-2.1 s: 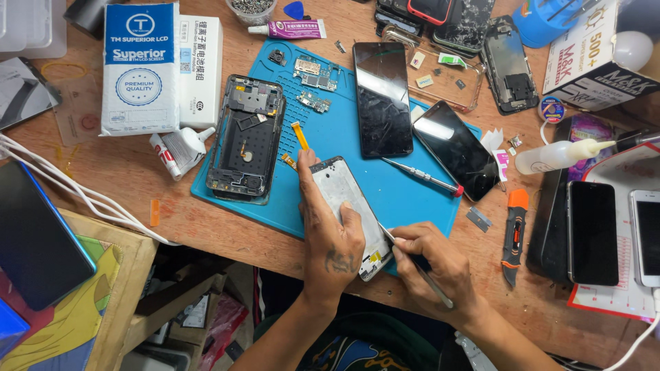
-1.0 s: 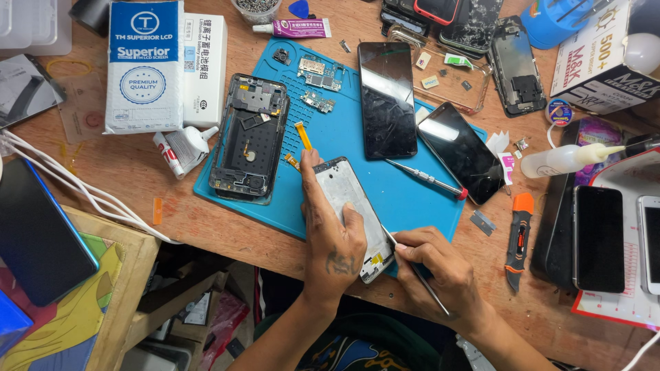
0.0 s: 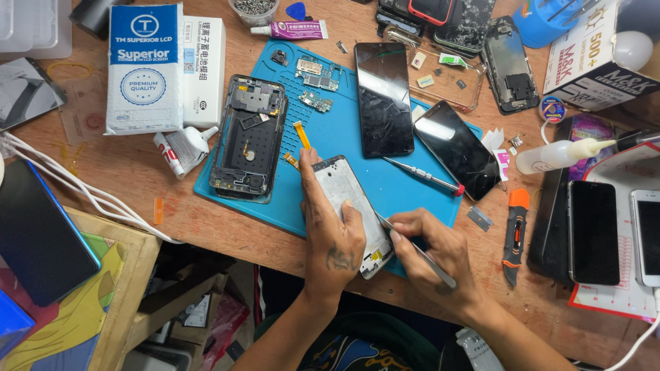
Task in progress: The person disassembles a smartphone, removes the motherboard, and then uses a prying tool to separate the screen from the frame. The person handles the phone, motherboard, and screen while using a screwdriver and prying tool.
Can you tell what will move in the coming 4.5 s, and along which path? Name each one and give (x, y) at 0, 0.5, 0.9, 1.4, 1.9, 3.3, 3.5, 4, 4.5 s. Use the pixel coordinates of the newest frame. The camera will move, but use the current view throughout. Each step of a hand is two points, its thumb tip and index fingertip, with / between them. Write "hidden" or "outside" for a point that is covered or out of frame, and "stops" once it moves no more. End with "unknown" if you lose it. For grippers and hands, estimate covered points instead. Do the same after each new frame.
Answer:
thin metal prying tool: (416, 250) (400, 221) (400, 218) (407, 244) (400, 247) (413, 258) stops
right hand: (397, 233)/(398, 227) (382, 209)/(383, 203) (381, 204)/(383, 199) (389, 228)/(393, 222) (384, 240)/(380, 220) (394, 253)/(392, 240) stops

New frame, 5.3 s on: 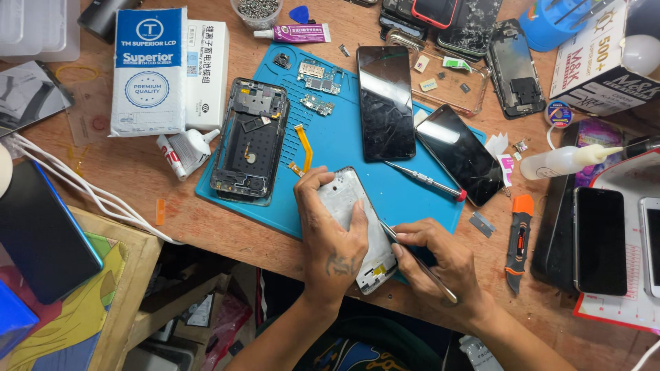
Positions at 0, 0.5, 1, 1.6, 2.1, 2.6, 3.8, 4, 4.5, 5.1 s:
thin metal prying tool: (418, 261) (412, 267) (411, 266) (407, 265) (388, 235) (383, 225) (385, 200) (391, 215) (382, 222) (395, 215)
left hand: (359, 202)/(329, 173) (363, 222)/(338, 181) stops
right hand: (397, 248)/(401, 238) (394, 255)/(399, 245) (391, 250)/(397, 245) (389, 246)/(395, 243) (374, 220)/(381, 214) (367, 208)/(372, 204) (363, 195)/(365, 190) (370, 207)/(371, 198) (365, 215)/(364, 202) (375, 209)/(374, 194)

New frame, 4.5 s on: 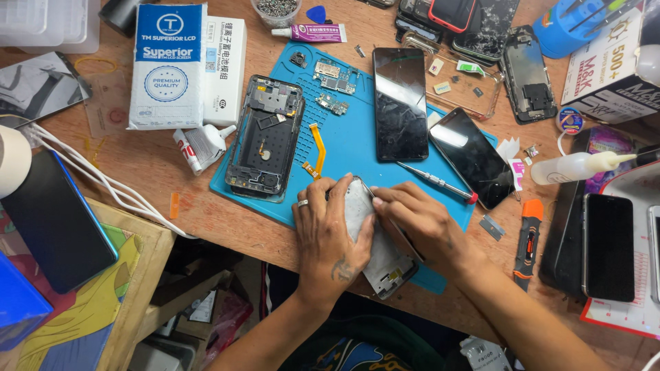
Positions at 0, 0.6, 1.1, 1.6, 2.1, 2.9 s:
phone screen frame with silver backing: (373, 237) (372, 237) (366, 240) stops
thin metal prying tool: (395, 223) (408, 216) (392, 240) (413, 222) (404, 217) (403, 218)
left hand: (372, 220)/(348, 177) (375, 220)/(335, 167) (365, 228)/(332, 170) (354, 223)/(347, 163) (354, 224)/(341, 164) (355, 226)/(339, 165)
right hand: (378, 215)/(378, 202) (388, 209)/(388, 194) (376, 228)/(372, 210) (395, 214)/(401, 205) (388, 206)/(396, 201) (388, 211)/(396, 205)

